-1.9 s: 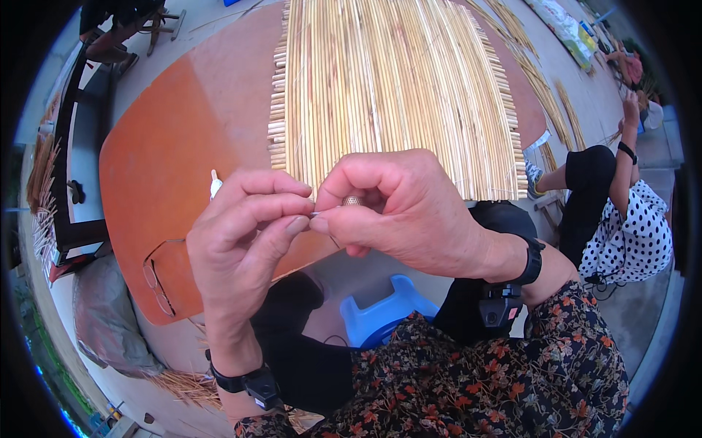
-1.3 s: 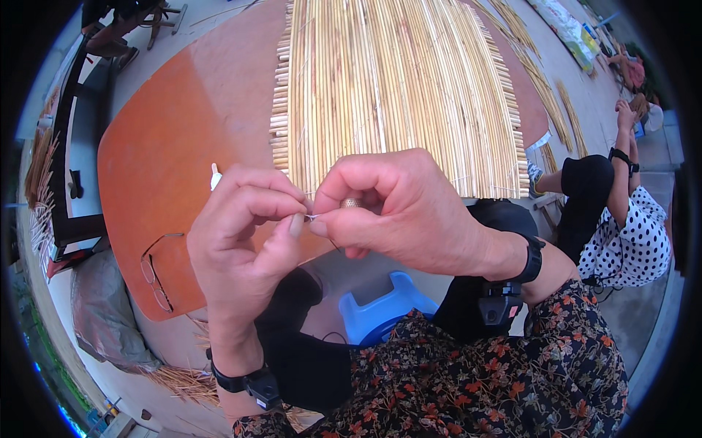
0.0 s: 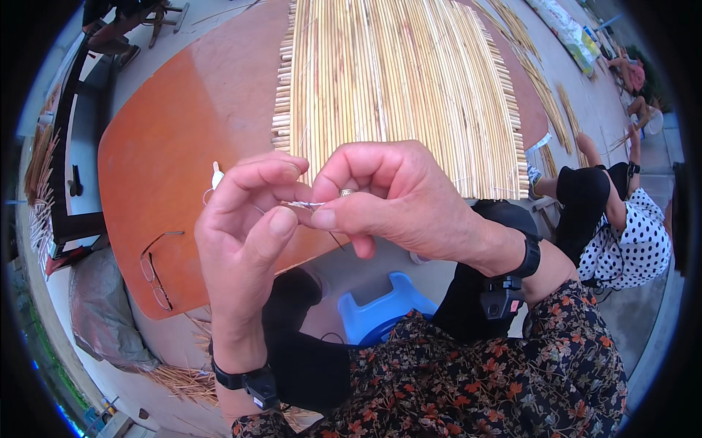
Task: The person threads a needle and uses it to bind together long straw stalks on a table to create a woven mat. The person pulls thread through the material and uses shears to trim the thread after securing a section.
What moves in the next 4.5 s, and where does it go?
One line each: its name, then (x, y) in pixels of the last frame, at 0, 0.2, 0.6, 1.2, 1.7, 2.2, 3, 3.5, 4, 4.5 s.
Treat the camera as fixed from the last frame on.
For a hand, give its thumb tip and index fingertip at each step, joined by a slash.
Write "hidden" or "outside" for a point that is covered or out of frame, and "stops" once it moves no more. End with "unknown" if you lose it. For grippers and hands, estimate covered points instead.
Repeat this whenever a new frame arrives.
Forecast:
length of white thread: (296, 204) (312, 205) (277, 226) (256, 218) (278, 249) (369, 266) (421, 192) (439, 210) (413, 210) (411, 214)
metal sewing needle: (317, 205) (318, 205) (344, 268) (325, 262) (505, 294) (570, 258) (569, 213) (556, 230) hidden hidden
small white thread spool: (217, 176) (217, 176) (217, 176) (217, 176) (217, 176) (217, 176) (217, 176) (222, 278) (202, 264) (203, 279)
left hand: (288, 202)/(291, 177) (296, 207)/(298, 200) (205, 170)/(210, 163) (197, 180)/(202, 178) (159, 210)/(161, 204) (266, 245)/(265, 236) (172, 172)/(176, 169) (176, 176)/(182, 173) (150, 179)/(153, 175) (130, 180)/(133, 173)
right hand: (322, 217)/(321, 214) (322, 214)/(321, 210) (346, 283)/(349, 278) (340, 268)/(327, 252) (525, 293)/(493, 299) (577, 268)/(557, 272) (576, 211)/(571, 216) (569, 223)/(564, 228) (558, 228)/(555, 233) (559, 236)/(556, 240)

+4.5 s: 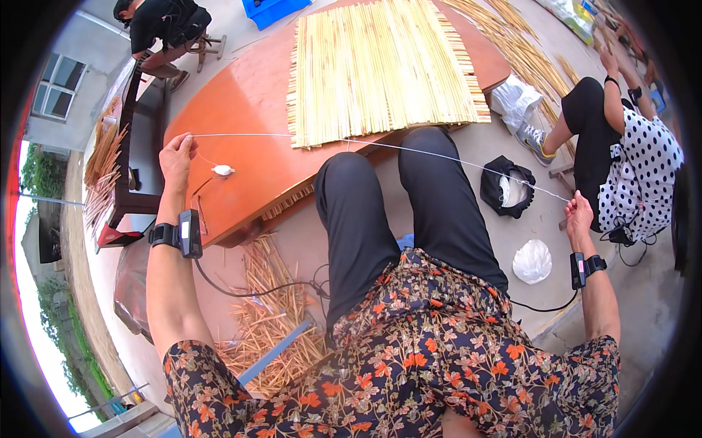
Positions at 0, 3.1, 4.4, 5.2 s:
length of white thread: (389, 146) (295, 290) (420, 214) (451, 211)
small white thread spool: (223, 170) (219, 109) (201, 103) (201, 103)
right hand: (579, 192)/(577, 197) (461, 183)/(462, 191) (553, 196)/(554, 201) (559, 203)/(557, 203)

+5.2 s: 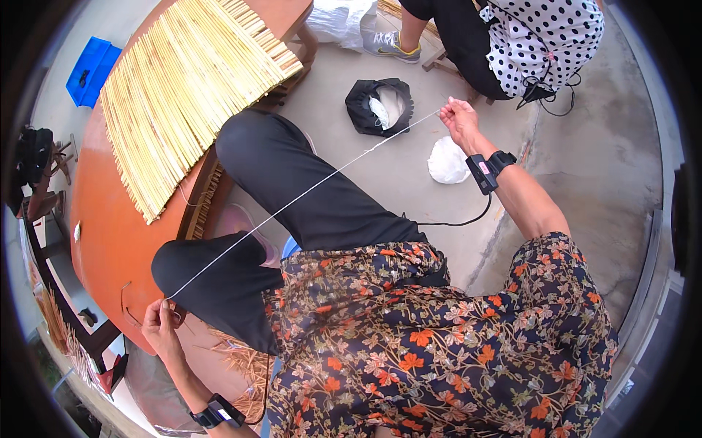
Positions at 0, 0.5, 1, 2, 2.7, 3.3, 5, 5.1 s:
woven straw mat: (184, 88) (184, 88) (184, 88) (196, 69) (166, 102) (175, 105) stops
length of white thread: (316, 186) (264, 214) (305, 219) (323, 221) (314, 225) (213, 237) (352, 177) (354, 178)
left hand: (164, 301)/(169, 302) (166, 295)/(170, 296) (158, 297)/(164, 298) (173, 291)/(176, 294) (173, 282)/(175, 285) (238, 274)/(231, 270) (266, 239)/(266, 231) (268, 239)/(267, 232)
right hand: (449, 98)/(448, 99) (315, 200)/(313, 195) (371, 132)/(362, 128) (306, 45)/(301, 51) (248, 88)/(249, 87) (249, 289)/(220, 260) (283, 244)/(291, 235) (284, 245)/(293, 236)

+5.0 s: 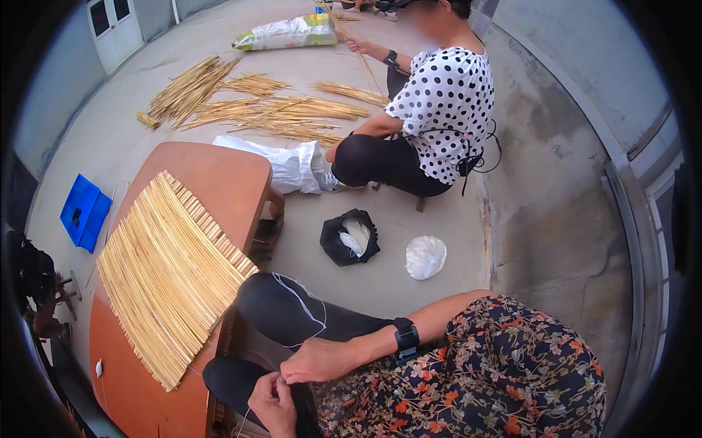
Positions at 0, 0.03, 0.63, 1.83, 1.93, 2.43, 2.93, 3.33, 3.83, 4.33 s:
length of white thread: (324, 326) (325, 327) (336, 340) (323, 329) (319, 325) (316, 329) (310, 329) (309, 354) (320, 341) (311, 341)
left hand: (279, 379)/(277, 375) (280, 379)/(278, 375) (297, 389)/(294, 387) (282, 391)/(281, 389) (279, 396)/(278, 394) (267, 401)/(265, 397) (275, 399)/(273, 395) (237, 402)/(238, 400) (251, 401)/(247, 391) (246, 389)/(243, 382)
right hand: (291, 380)/(295, 373) (292, 381)/(296, 374) (311, 392)/(310, 385) (290, 385)/(293, 379) (290, 381)/(292, 374) (299, 397)/(283, 388) (299, 399)/(277, 385) (273, 270)/(271, 268) (265, 264)/(264, 260) (280, 271)/(281, 270)

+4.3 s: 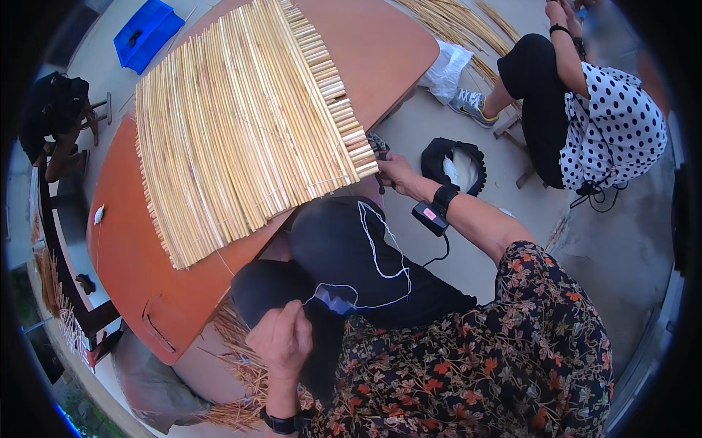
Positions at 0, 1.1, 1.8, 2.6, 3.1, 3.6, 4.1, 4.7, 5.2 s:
length of white thread: (407, 283) (403, 280) (405, 277) (407, 284) (408, 284) (409, 279) (410, 276) (406, 298) (401, 315)
black and red pruning shears: (378, 151) (323, 290) (319, 299) (323, 316) (327, 318) (327, 317) (327, 314) (349, 326) (344, 333)
left hand: (294, 308)/(297, 303) (316, 318)/(327, 315) (329, 323)/(331, 310) (323, 326)/(328, 314) (329, 326)/(331, 309) (329, 321)/(335, 311) (326, 322)/(329, 306) (281, 340)/(288, 333) (254, 347)/(250, 338)
right hand: (372, 163)/(372, 161) (330, 344)/(321, 332) (334, 351)/(324, 328) (347, 339)/(327, 333) (342, 355)/(320, 328) (341, 360)/(323, 331) (334, 362)/(322, 335) (374, 337)/(344, 341) (367, 349)/(340, 343)

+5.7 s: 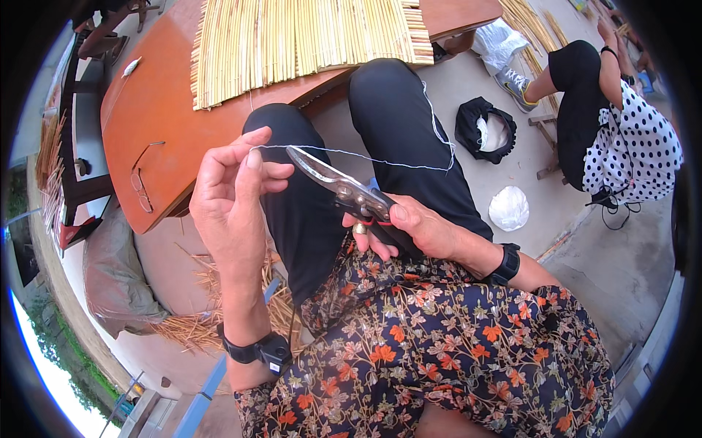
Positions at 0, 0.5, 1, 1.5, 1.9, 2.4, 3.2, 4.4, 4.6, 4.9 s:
black and red pruning shears: (358, 199) (346, 204) (363, 184) (368, 183) (353, 185) (347, 181) (340, 206) (344, 230) stops
left hand: (252, 153)/(258, 148) (261, 165)/(264, 167) (308, 177)/(314, 174) (334, 192)/(336, 177) (323, 192)/(322, 175) (331, 199)/(328, 178) (326, 215)/(325, 192) (331, 228)/(331, 216) (323, 233)/(327, 222) (330, 226)/(332, 205)
right hand: (390, 207)/(350, 225) (368, 216)/(345, 227) (415, 156)/(343, 217) (413, 153)/(347, 215) (415, 160)/(358, 186) (381, 185)/(372, 179) (394, 174)/(375, 195) (368, 253)/(364, 210) (370, 250)/(363, 187) (367, 231)/(354, 188)

